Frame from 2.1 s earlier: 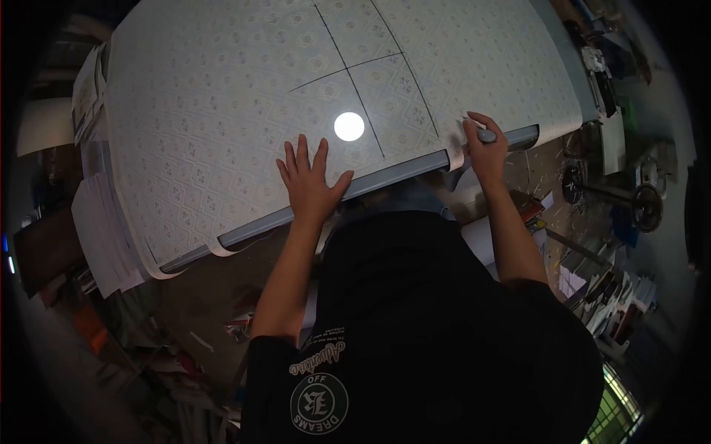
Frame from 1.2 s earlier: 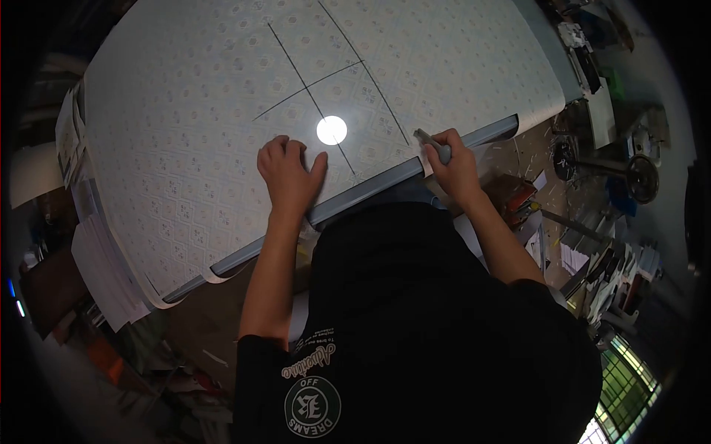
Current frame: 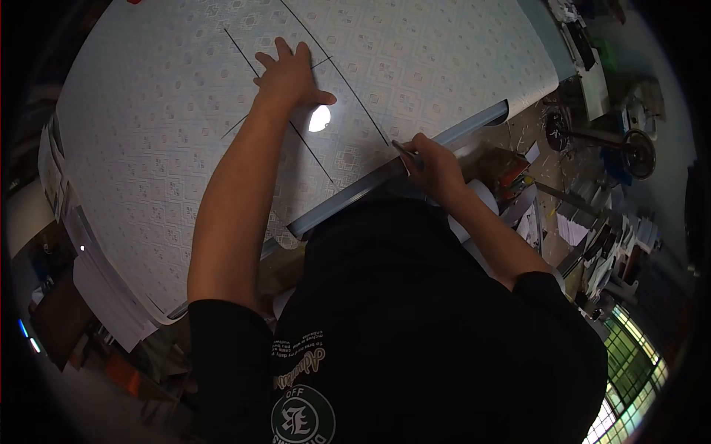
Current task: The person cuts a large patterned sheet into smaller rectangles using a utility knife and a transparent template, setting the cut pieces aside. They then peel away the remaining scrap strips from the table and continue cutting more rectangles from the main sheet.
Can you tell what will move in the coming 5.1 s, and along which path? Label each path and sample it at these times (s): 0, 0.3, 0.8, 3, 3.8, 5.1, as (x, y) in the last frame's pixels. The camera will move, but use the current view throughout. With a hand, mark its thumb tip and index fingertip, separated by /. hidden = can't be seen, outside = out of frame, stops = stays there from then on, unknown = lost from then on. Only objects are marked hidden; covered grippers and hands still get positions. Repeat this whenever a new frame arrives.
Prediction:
grey utility knife: (408, 154) (376, 99) outside (178, 56) (410, 147) (404, 151)
left hand: (328, 100)/(302, 49) (327, 100)/(300, 46) (329, 102)/(299, 45) (279, 67)/(240, 34) (316, 159)/(297, 121) (317, 171)/(273, 128)
right hand: (403, 158)/(409, 150) (370, 103)/(376, 96) outside (181, 63)/(176, 58) (409, 155)/(403, 148) (406, 147)/(402, 143)

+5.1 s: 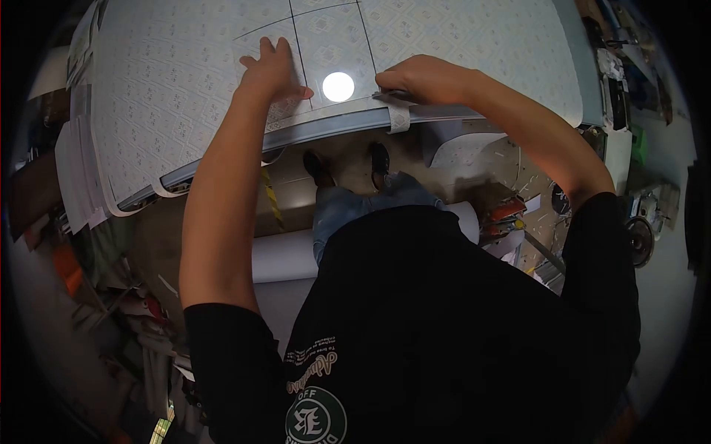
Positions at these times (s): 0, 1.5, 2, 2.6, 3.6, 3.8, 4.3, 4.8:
grey utility knife: (394, 98) (263, 133) (248, 145) (249, 145) (227, 27) (225, 22) outside (285, 32)
left hand: (304, 96)/(281, 44) (262, 98)/(281, 44) (266, 82)/(288, 39) (269, 82)/(290, 44) (250, 3)/outside outside outside outside
right hand: (398, 95)/(394, 89) (269, 137)/(259, 126) (247, 150)/(250, 139) (245, 151)/(250, 140) (226, 28)/(232, 24) (225, 20)/(231, 16) outside (274, 41)/(281, 22)

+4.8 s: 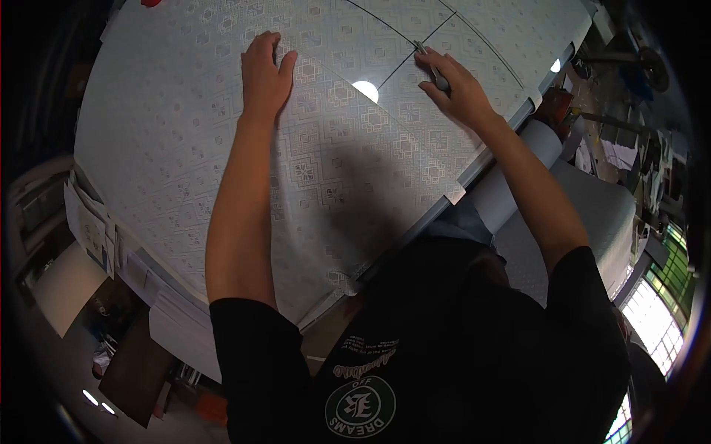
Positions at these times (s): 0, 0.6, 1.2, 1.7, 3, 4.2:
grey utility knife: (432, 68) (515, 5) outside outside (555, 23) (556, 24)
transparent template with black lines: (418, 47) outside outside outside outside outside
left hand: (296, 54)/(280, 35) (437, 134)/(401, 115) (499, 73)/(472, 47) (529, 60)/(504, 33) (535, 71)/(512, 48) (534, 73)/(512, 51)
right hand: (421, 81)/(420, 58) (508, 13)/outside (518, 1)/outside (510, 2)/outside (550, 49)/(547, 11) (551, 49)/(547, 12)

